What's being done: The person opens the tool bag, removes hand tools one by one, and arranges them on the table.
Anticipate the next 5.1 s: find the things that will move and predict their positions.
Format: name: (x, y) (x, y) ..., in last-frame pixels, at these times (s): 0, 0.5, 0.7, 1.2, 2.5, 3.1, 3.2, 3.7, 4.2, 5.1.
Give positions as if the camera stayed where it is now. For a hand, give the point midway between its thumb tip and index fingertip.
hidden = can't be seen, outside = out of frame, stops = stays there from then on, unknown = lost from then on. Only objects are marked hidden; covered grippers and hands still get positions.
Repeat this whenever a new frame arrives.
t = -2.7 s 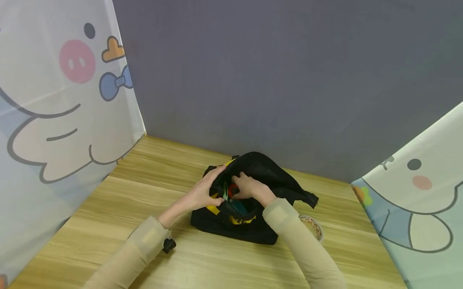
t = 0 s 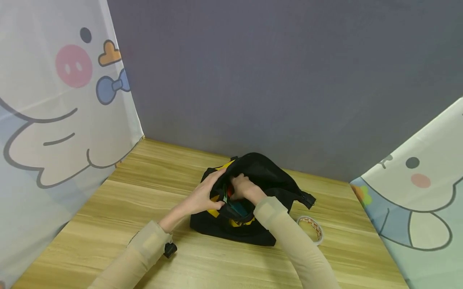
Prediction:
red tape roll: (232, 192) (234, 191) (235, 191) (239, 189) (248, 184) (254, 182) (255, 182) (267, 186) (279, 192) (288, 211)
right hand: (229, 192) (229, 192) (230, 192) (235, 191) (244, 188) (250, 186) (252, 186) (264, 191) (277, 196) (287, 216)

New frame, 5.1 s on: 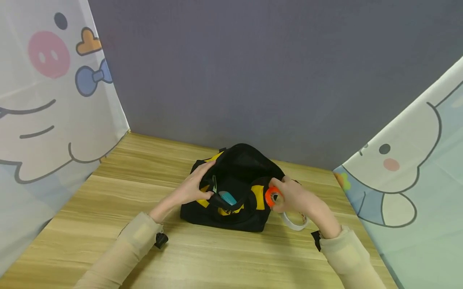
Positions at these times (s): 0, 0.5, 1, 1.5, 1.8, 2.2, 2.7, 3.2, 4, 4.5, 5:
red tape roll: (274, 197) (279, 209) (280, 219) (280, 229) (278, 235) (277, 239) (277, 241) stops
right hand: (273, 203) (278, 216) (278, 227) (279, 238) (277, 243) (277, 247) (276, 248) (278, 250) (276, 235) (269, 214) (246, 192)

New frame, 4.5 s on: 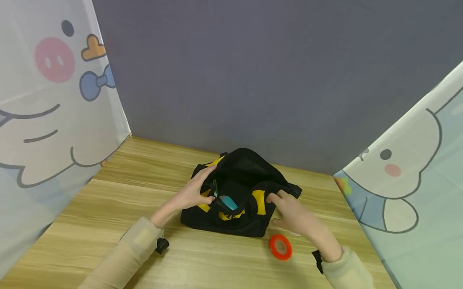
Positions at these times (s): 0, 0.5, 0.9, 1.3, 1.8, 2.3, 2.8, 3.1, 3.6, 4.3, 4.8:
teal utility knife: (229, 202) (229, 202) (229, 202) (229, 202) hidden hidden hidden hidden hidden (227, 189) (231, 185)
right hand: (270, 218) (247, 196) (230, 189) (224, 191) (222, 199) (221, 201) (219, 202) (219, 202) (220, 200) (224, 191) (227, 184)

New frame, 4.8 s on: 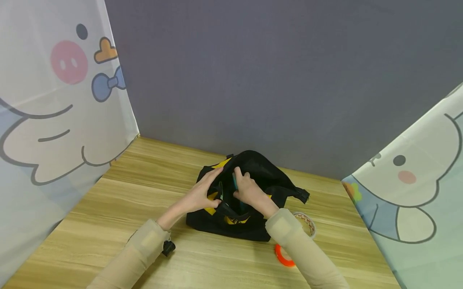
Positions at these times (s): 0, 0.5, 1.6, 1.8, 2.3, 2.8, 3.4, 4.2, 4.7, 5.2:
teal utility knife: (237, 188) (240, 185) (243, 178) (244, 176) (247, 170) (255, 167) (272, 174) (303, 186) (320, 196) (329, 210)
right hand: (233, 186) (236, 179) (239, 165) (240, 164) (244, 156) (253, 151) (270, 156) (304, 168) (319, 178) (330, 193)

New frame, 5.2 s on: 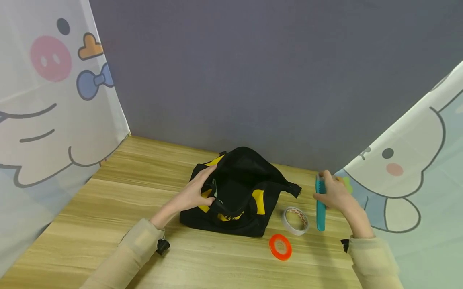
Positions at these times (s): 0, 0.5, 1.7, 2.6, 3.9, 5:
teal utility knife: (320, 204) (321, 216) (317, 232) (316, 236) stops
right hand: (321, 188) (321, 202) (315, 218) (314, 223) (320, 218) (287, 164)

